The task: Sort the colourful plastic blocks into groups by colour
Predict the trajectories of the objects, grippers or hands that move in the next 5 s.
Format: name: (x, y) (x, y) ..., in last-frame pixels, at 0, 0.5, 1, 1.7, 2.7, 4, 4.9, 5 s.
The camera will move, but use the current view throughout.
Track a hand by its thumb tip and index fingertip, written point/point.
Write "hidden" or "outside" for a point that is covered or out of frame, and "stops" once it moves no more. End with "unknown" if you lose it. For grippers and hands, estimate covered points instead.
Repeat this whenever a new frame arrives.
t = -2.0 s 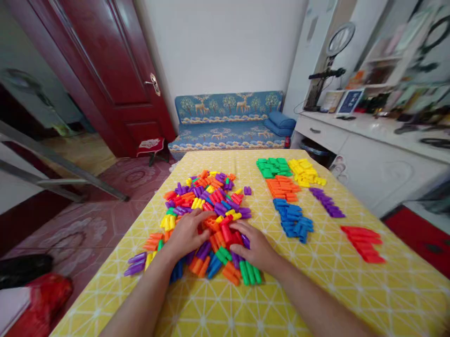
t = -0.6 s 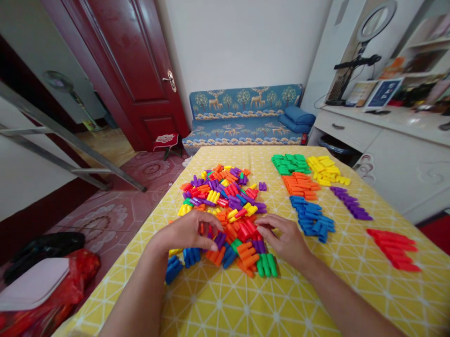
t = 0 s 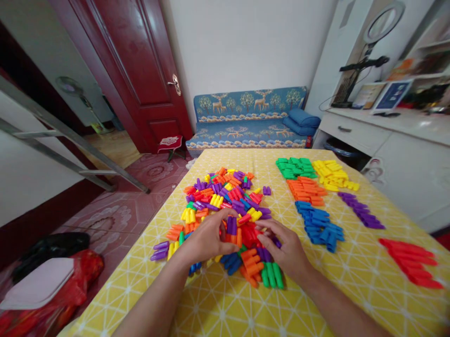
orange block: (233, 238) (258, 232) (243, 247) stops
purple block: (231, 225) (241, 224) (236, 230) stops
purple block: hidden hidden hidden (208, 199) (217, 203) (262, 232) (372, 215) (371, 215)
purple block: hidden hidden hidden hidden (224, 205) (248, 223) (235, 213) (234, 213)
left hand: (235, 248)/(237, 217) (245, 225)/(244, 233) (216, 209)/(215, 194) (211, 205)/(211, 191) (221, 211)/(224, 198) (257, 229)/(256, 227) (242, 211)/(241, 209) (241, 212)/(241, 207)
right hand: (261, 235)/(256, 225) (260, 238)/(259, 224) (265, 231)/(259, 222) (264, 226)/(260, 221) (262, 227)/(259, 218) (264, 243)/(259, 226) (367, 218)/(364, 208) (369, 217)/(364, 208)

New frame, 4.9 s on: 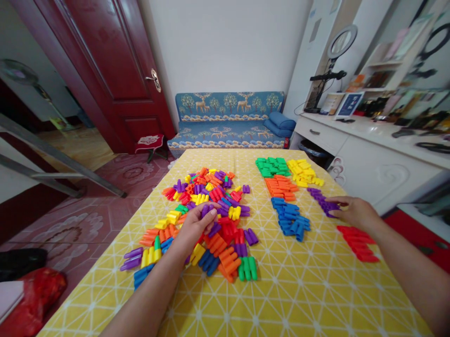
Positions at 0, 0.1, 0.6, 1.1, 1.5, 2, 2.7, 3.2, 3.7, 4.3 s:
purple block: (209, 212) (208, 212) (217, 212) (233, 232) (239, 234) (325, 188) (319, 189) (317, 193) stops
purple block: hidden hidden hidden hidden hidden (243, 211) (243, 211) (243, 211) (245, 215) (233, 225)
left hand: (219, 210)/(219, 208) (218, 211)/(219, 206) (226, 220)/(230, 204) (237, 234)/(242, 225) (239, 234)/(239, 210) (224, 216)/(224, 199) (220, 214)/(221, 198) (216, 215)/(220, 210) (223, 221)/(228, 211) (231, 232)/(235, 212)
right hand: (329, 209)/(327, 201) (330, 208)/(327, 201) (244, 231)/(237, 210) (238, 234)/(227, 221) (240, 242)/(235, 229) (324, 192)/(323, 188) (320, 190)/(311, 186) (248, 223)/(237, 206) (245, 220)/(245, 205) (234, 232)/(230, 218)

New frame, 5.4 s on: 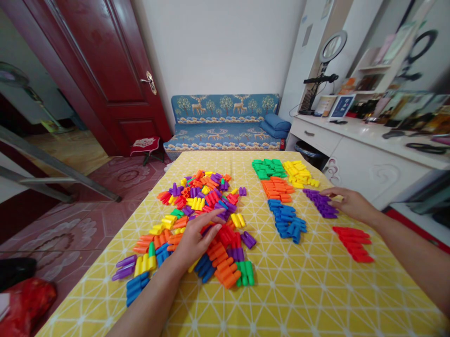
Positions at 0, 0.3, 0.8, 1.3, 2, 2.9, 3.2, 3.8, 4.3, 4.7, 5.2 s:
left hand: (219, 225)/(224, 211) (218, 224)/(223, 209) (210, 216)/(213, 205) (212, 219)/(217, 206) (214, 220)/(220, 214) (214, 219)/(220, 216) (213, 220)/(219, 217) (213, 220)/(219, 217) (214, 220)/(219, 217) (214, 220)/(219, 217) (206, 215)/(211, 211)
right hand: (329, 202)/(321, 195) (326, 199)/(317, 194) (320, 190)/(320, 185) (337, 204)/(329, 199) (310, 194)/(323, 193) unknown

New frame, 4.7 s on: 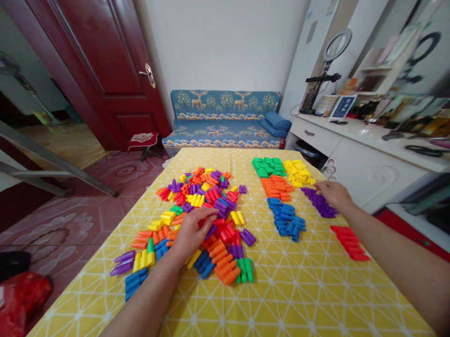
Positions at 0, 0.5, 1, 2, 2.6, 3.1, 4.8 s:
bunch of purple blocks: (222, 205) (222, 205) (215, 210) (225, 230) (234, 237) (231, 236) (346, 206)
left hand: (214, 217)/(219, 214) (206, 212)/(211, 208) (226, 232)/(227, 215) (223, 237)/(233, 230) (231, 240)/(238, 239) (227, 237)/(234, 232) (215, 217)/(219, 211)

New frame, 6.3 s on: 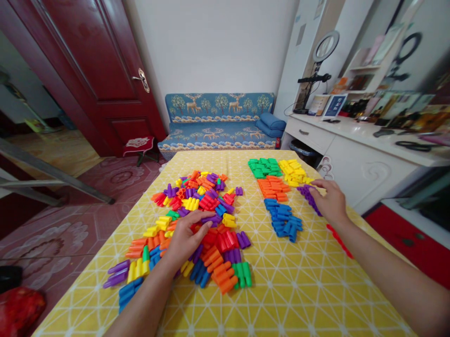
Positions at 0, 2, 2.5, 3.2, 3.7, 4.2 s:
bunch of purple blocks: (314, 191) (321, 174) (319, 192) (316, 192) (309, 192) (309, 192)
left hand: (211, 221)/(216, 216) (209, 222)/(212, 223) (211, 224)/(214, 225) (210, 223)/(213, 224) (208, 222)/(213, 223) (212, 224)/(214, 208)
right hand: (310, 188)/(309, 184) (315, 177)/(321, 173) (319, 186)/(322, 188) (318, 187)/(318, 187) (247, 218)/(241, 210) (225, 224)/(220, 218)

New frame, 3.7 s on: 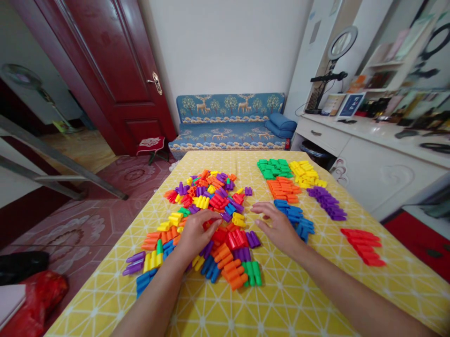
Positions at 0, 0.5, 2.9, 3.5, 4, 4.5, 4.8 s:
pile of mixed-colour blocks: (204, 221) (204, 221) (204, 221) (204, 221) (202, 226) (206, 209) (207, 208)
left hand: (219, 220)/(223, 221) (222, 222)/(224, 206) (225, 225)/(230, 217) (193, 206)/(195, 200) (168, 285)/(163, 242) (212, 215)/(222, 198) (208, 208)/(212, 193)
right hand: (257, 218)/(251, 210) (235, 222)/(230, 217) (331, 190)/(335, 197) (250, 238)/(248, 219) (235, 279)/(236, 234) (226, 219)/(233, 199) (231, 222)/(237, 197)

